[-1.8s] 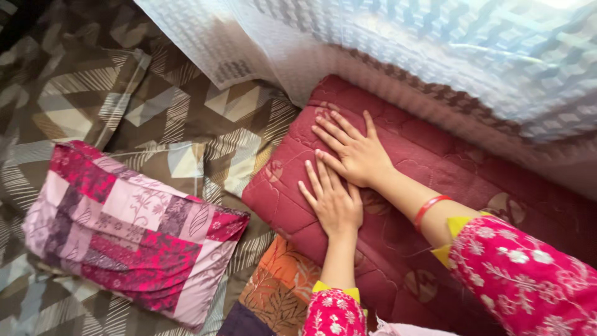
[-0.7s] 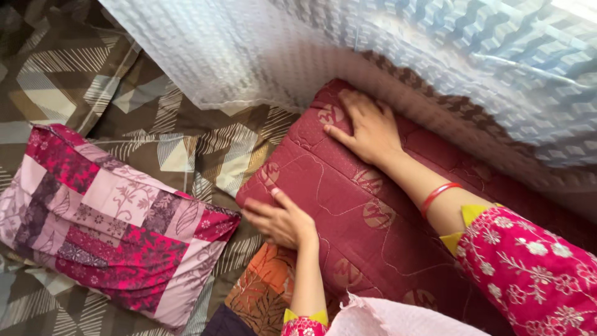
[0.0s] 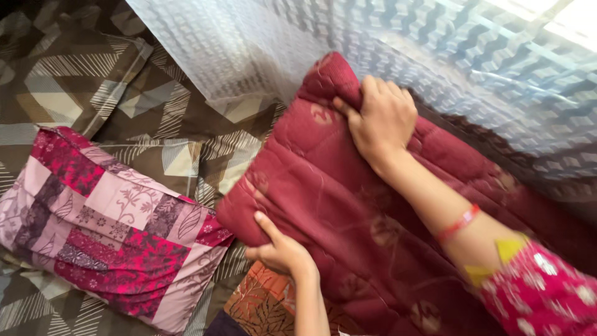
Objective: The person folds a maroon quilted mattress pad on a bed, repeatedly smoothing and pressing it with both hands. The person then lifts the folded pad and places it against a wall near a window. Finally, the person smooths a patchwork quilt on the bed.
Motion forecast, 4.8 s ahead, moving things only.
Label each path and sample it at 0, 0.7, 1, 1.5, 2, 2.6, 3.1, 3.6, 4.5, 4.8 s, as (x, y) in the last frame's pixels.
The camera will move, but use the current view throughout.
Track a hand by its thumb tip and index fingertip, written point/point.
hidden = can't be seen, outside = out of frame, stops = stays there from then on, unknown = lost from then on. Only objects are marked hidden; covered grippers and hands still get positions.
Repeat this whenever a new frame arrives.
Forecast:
folded maroon quilted pad: (410, 222) (415, 222) (421, 225) (429, 240) (434, 257) (417, 257) (417, 257) (406, 250) (421, 262) (421, 262)
left hand: (263, 215)/(258, 242) (296, 236)/(283, 239) (332, 260)/(321, 268) (352, 273)/(337, 291) (418, 272)/(382, 245) (490, 309)/(467, 240) (487, 311)/(461, 238) (478, 315)/(460, 243) outside outside
right hand: (337, 106)/(366, 103) (398, 151)/(416, 130) (433, 164)/(461, 156) (446, 174)/(463, 164) (509, 228)/(538, 218) (527, 266)/(569, 246) (550, 318)/(585, 321) (530, 328)/outside (500, 265)/(527, 236) (502, 263)/(527, 234)

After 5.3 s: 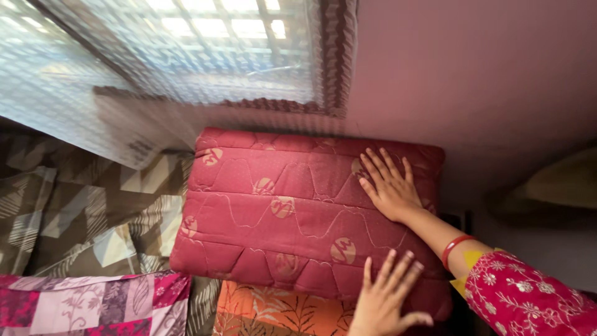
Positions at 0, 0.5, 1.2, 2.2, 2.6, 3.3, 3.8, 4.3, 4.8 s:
left hand: (423, 312)/(412, 259) (317, 207)/(288, 185) (314, 204)/(289, 182) (251, 221)/(195, 213) (296, 236)/(228, 218) (321, 247)/(260, 224) (345, 264)/(278, 234) stops
right hand: (362, 183)/(364, 154) (362, 182)/(364, 154) (361, 179)/(363, 152) (365, 180)/(367, 152) (330, 192)/(330, 160) (287, 233)/(267, 197) (304, 244)/(284, 211) (304, 244)/(287, 208) (318, 214)/(309, 175)

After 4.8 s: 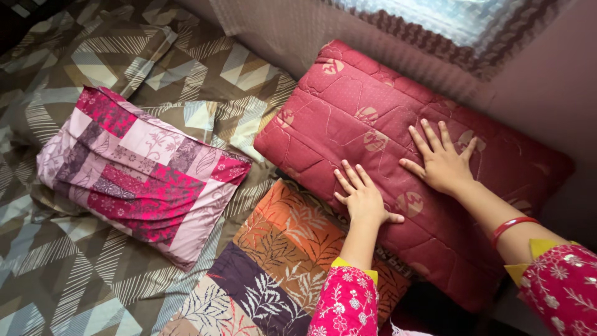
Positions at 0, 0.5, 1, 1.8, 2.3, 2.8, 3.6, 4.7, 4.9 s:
left hand: (401, 221)/(353, 164) (401, 222)/(352, 165) (362, 185)/(322, 132) (314, 148)/(265, 134) (313, 137)/(270, 151) (303, 142)/(265, 155) (370, 93)/(354, 65) (326, 99)/(307, 78) (325, 99)/(306, 80)
right hand: (401, 165)/(412, 127) (349, 146)/(347, 108) (349, 152)/(347, 118) (346, 149)/(347, 117) (348, 145)/(351, 113) (342, 147)/(343, 115) (346, 148)/(351, 120) (343, 141)/(344, 110) (343, 142)/(344, 110)

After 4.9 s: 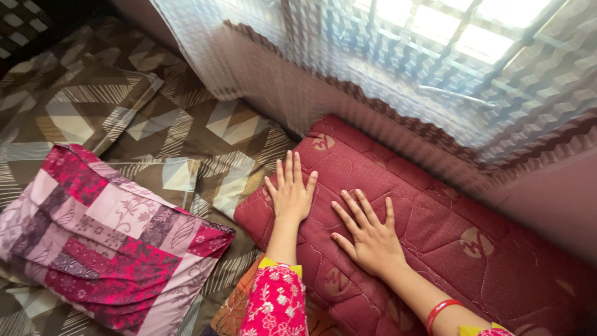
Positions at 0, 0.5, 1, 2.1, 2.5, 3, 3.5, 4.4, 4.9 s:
left hand: (315, 175)/(294, 153) (341, 202)/(321, 177) (345, 204)/(326, 178) (371, 242)/(340, 216) (390, 262)/(353, 230) (386, 252)/(350, 223) (396, 265)/(347, 224) (415, 323)/(348, 327) (421, 330)/outside
right hand: (334, 237)/(335, 201) (338, 238)/(338, 203) (342, 236)/(339, 202) (360, 256)/(350, 222) (375, 240)/(380, 209) (368, 237)/(377, 201) (473, 251)/(493, 225) (463, 252)/(482, 223) (460, 251)/(484, 226)

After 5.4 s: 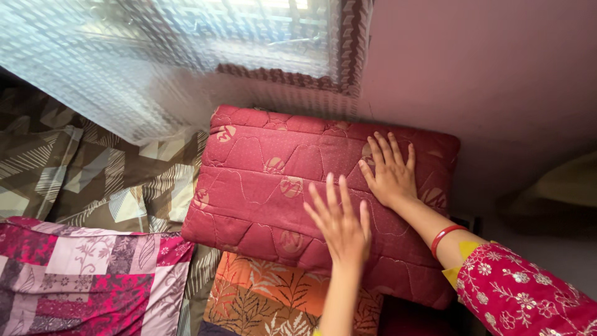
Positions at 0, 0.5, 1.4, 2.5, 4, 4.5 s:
left hand: (363, 204)/(340, 182) (365, 198)/(347, 172) (369, 228)/(351, 201) (333, 252)/(312, 223) (293, 227)/(243, 205) (296, 230)/(246, 208)
right hand: (362, 164)/(372, 137) (362, 165)/(373, 138) (365, 179)/(377, 147) (365, 174)/(377, 141) (270, 195)/(242, 153) (257, 187)/(246, 157)

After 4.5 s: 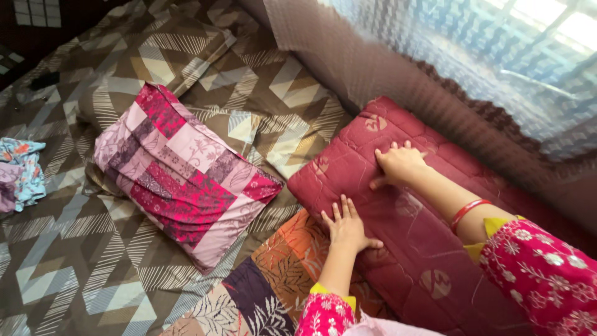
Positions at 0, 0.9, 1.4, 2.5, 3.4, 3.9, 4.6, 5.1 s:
left hand: (382, 247)/(346, 196) (339, 196)/(306, 204) (351, 195)/(310, 196) (425, 258)/(376, 210) (460, 316)/(386, 284) (473, 324)/(418, 270) outside/(448, 265) outside/(449, 287)
right hand: (376, 189)/(378, 154) (358, 141)/(365, 113) (375, 134)/(382, 107) (396, 165)/(401, 139) (466, 223)/(474, 191) (468, 224)/(479, 193) (467, 227)/(479, 198) (469, 230)/(482, 201)

